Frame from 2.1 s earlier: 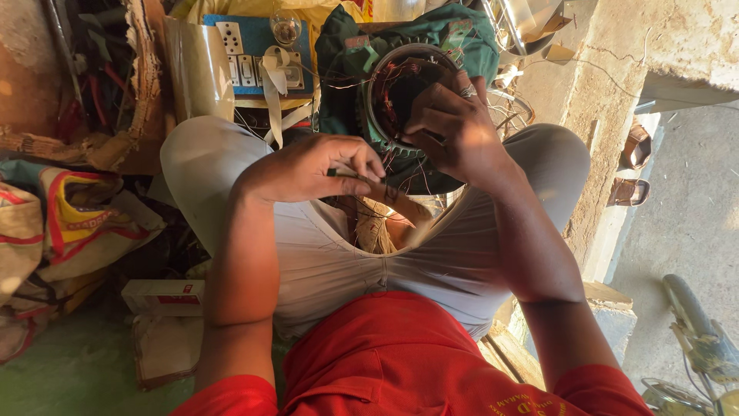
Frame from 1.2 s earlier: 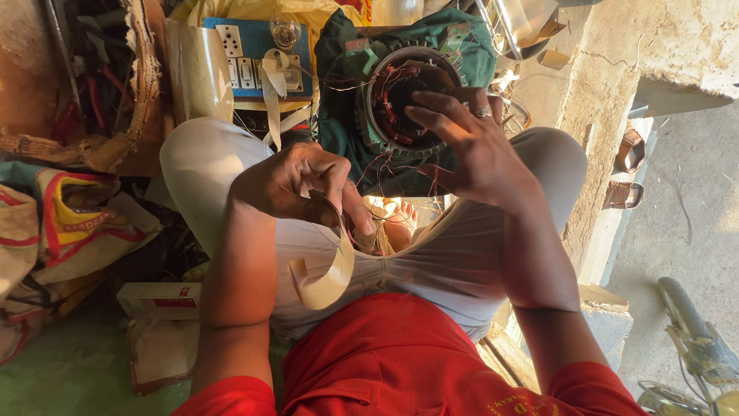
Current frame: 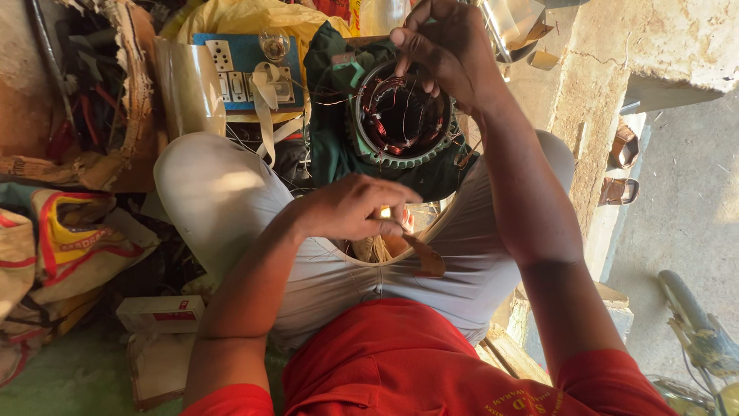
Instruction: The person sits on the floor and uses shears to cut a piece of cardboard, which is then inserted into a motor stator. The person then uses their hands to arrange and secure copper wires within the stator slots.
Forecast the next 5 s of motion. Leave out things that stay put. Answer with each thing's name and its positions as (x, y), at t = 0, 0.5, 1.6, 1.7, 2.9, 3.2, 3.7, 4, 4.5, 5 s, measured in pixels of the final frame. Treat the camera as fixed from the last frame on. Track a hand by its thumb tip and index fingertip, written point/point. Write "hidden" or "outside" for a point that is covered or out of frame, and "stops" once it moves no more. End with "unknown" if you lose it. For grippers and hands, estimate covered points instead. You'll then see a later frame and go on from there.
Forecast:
curved cardboard strip: (423, 253) (394, 294) (435, 273) (455, 265) (417, 189) (385, 160) (382, 129) (380, 133) (387, 132) (395, 137)
sleeved copper lead wire: (413, 81) (490, 113) (487, 166) (479, 164) (492, 192) (492, 192) (492, 192) (492, 192) hidden hidden
left hand: (398, 235)/(393, 221) (393, 289)/(393, 276) (391, 244)/(383, 236) (405, 245)/(400, 234) (369, 186)/(386, 178) (362, 149)/(375, 151) (364, 109)/(376, 111) (356, 108)/(370, 116) (368, 112)/(375, 117) (381, 110)/(371, 113)
right hand: (396, 32)/(410, 38) (441, 33)/outside (460, 166)/(459, 122) (444, 141)/(448, 126) (438, 257)/(478, 240) (410, 179)/(401, 159) (374, 190)/(402, 143) (411, 169)/(399, 148) (422, 158)/(409, 133) (425, 151)/(408, 138)

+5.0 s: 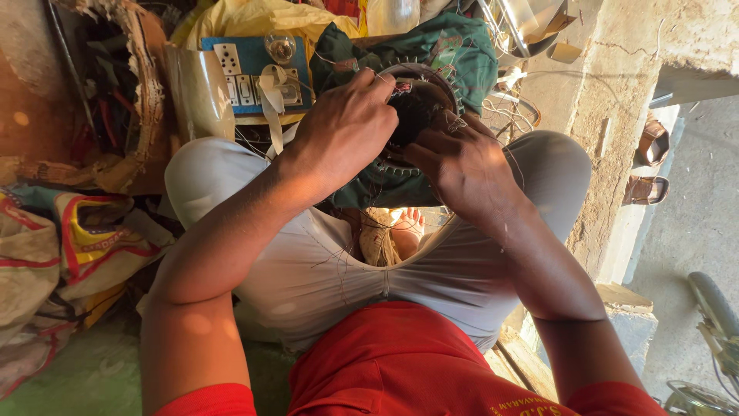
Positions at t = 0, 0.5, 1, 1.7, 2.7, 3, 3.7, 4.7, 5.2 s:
curved cardboard strip: (393, 151) (395, 161) (401, 160) (421, 160) (420, 154) (412, 155) (414, 158) hidden hidden
sleeved copper lead wire: hidden hidden hidden (485, 204) hidden hidden (497, 196) (501, 202) hidden
left hand: (378, 125)/(369, 128) (371, 144)/(385, 149) (387, 170)/(387, 154) (402, 170)/(394, 159) (392, 155)/(392, 160) (397, 156)/(393, 151) (397, 161)/(395, 160) (406, 150)/(405, 103) (398, 155)/(401, 109)
right hand: (424, 166)/(406, 153) (421, 163)/(414, 153) (430, 146)/(421, 143) (452, 146)/(430, 131) (435, 160)/(420, 160) (435, 155)/(426, 149) (431, 159)/(421, 149) (434, 164)/(414, 155) (427, 169)/(413, 161)

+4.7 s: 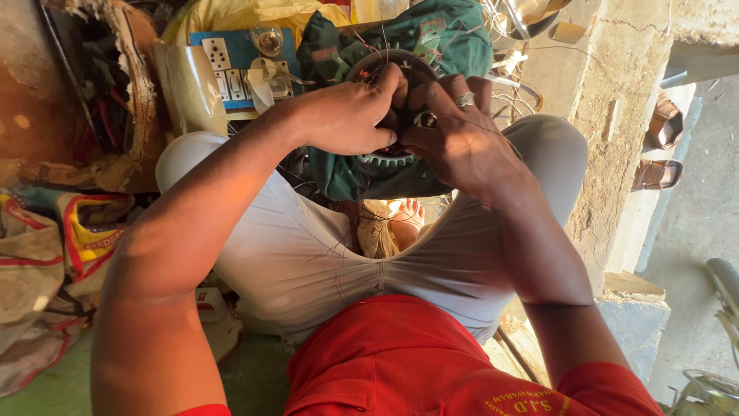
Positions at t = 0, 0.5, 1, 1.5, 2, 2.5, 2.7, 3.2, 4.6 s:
sleeved copper lead wire: (485, 191) hidden hidden hidden hidden hidden hidden hidden (491, 174)
left hand: (392, 139)/(390, 91) (385, 144)/(388, 98) (385, 143)/(397, 96) (391, 140)/(416, 79) (387, 123)/(416, 70) (397, 144)/(400, 91) (379, 168)/(382, 140) (377, 159)/(378, 145) (394, 146)/(405, 17)
right hand: (420, 152)/(399, 144) (412, 159)/(398, 151) (414, 154)/(403, 146) (427, 143)/(408, 134) (423, 124)/(407, 118) (426, 133)/(400, 119) (434, 132)/(411, 115) (412, 160)/(407, 144) (428, 110)/(434, 102)

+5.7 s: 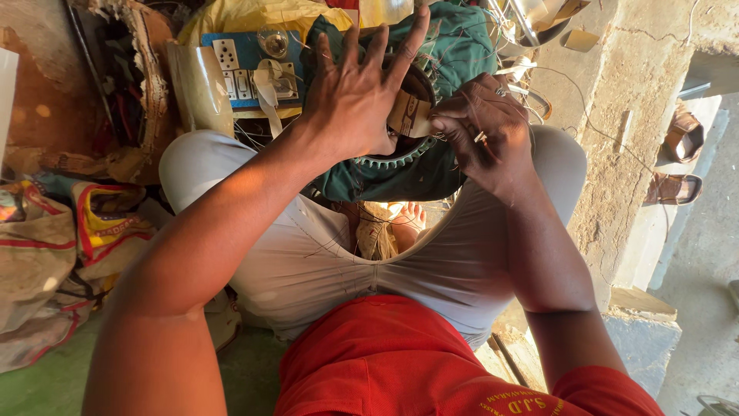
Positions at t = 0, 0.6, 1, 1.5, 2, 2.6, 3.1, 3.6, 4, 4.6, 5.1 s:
curved cardboard strip: (410, 116) (413, 106) (416, 117) (415, 101) (414, 88) (418, 104) (413, 101) stops
sleeved copper lead wire: (494, 168) (464, 184) (488, 179) (471, 187) (490, 152) (480, 175) (467, 174) (483, 183) (486, 181) (487, 178) (499, 173)
left hand: (394, 144)/(426, 7) (384, 142)/(424, 15) (380, 145)/(443, 31) (384, 143)/(430, 8) (389, 184)/(365, 154) (387, 164)/(371, 149) (386, 156)/(367, 140) (383, 142)/(392, 120) (389, 139)/(400, 107) (384, 145)/(399, 107) (381, 133)/(386, 108)
right hand: (434, 121)/(440, 117) (434, 120)/(441, 114) (432, 121)/(437, 115) (447, 115)/(452, 111) (465, 101)/(466, 104) (460, 105)/(464, 110) (459, 106)/(461, 105) (458, 103)/(459, 105) (462, 105)/(464, 107) stops

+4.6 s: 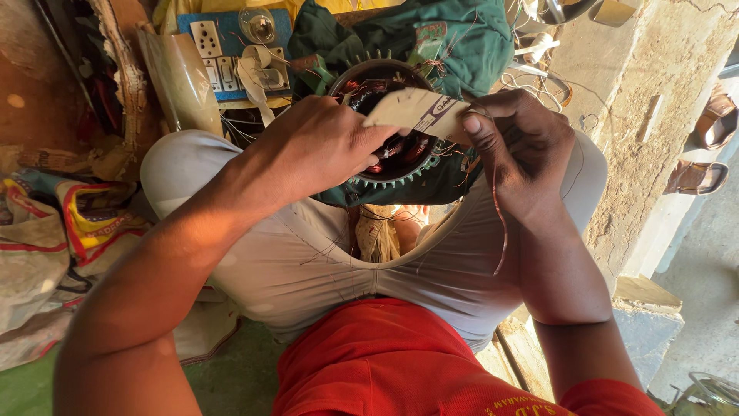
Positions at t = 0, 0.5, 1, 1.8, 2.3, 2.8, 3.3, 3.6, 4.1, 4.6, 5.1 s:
curved cardboard strip: (418, 111) (415, 109) (408, 106) (415, 106) (411, 103) (415, 104) (413, 106) (365, 160) (352, 129) (355, 168) (353, 158)
sleeved copper lead wire: (498, 206) (512, 203) (518, 207) (524, 201) (517, 208) (521, 207) (522, 200) (478, 199) (483, 212) (487, 224) (492, 236)
left hand: (381, 161)/(398, 120) (379, 144)/(383, 117) (386, 203)/(371, 160) (395, 192)/(369, 167) (403, 192)/(368, 156) (409, 188)/(369, 161) (405, 187)/(376, 169) (405, 188)/(374, 165) (352, 190)/(308, 171) (325, 148)/(344, 143) (333, 147)/(341, 144)
right hand: (470, 120)/(473, 120) (473, 125)/(475, 125) (469, 121)/(469, 126) (472, 122)/(471, 120) (469, 117)/(472, 118) (472, 118)/(474, 118) (474, 128)/(473, 127) (415, 169)/(418, 159) (404, 172)/(400, 163) (395, 192)/(371, 172) (403, 186)/(377, 161)

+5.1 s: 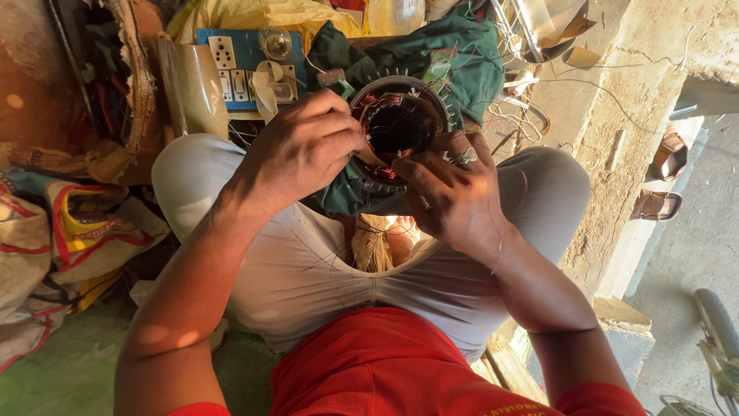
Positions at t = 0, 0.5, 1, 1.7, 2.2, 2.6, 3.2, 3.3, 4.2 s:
curved cardboard strip: (372, 157) (378, 163) (380, 171) (409, 157) (418, 158) (424, 160) (429, 146) stops
left hand: (354, 146)/(361, 144) (353, 148)/(362, 149) (359, 143)/(366, 144) (385, 190)/(385, 166) (380, 167)/(383, 166) (398, 193)/(376, 173) (406, 180)/(388, 168) (405, 182)/(391, 168) (384, 171)/(375, 170)
right hand: (414, 185)/(396, 159) (419, 183)/(401, 163) (412, 178)/(400, 166) (440, 159)/(414, 138) (435, 169)/(419, 151) (445, 152)/(432, 147) (472, 129)/(446, 127) (458, 123)/(437, 122) (428, 148)/(461, 142)

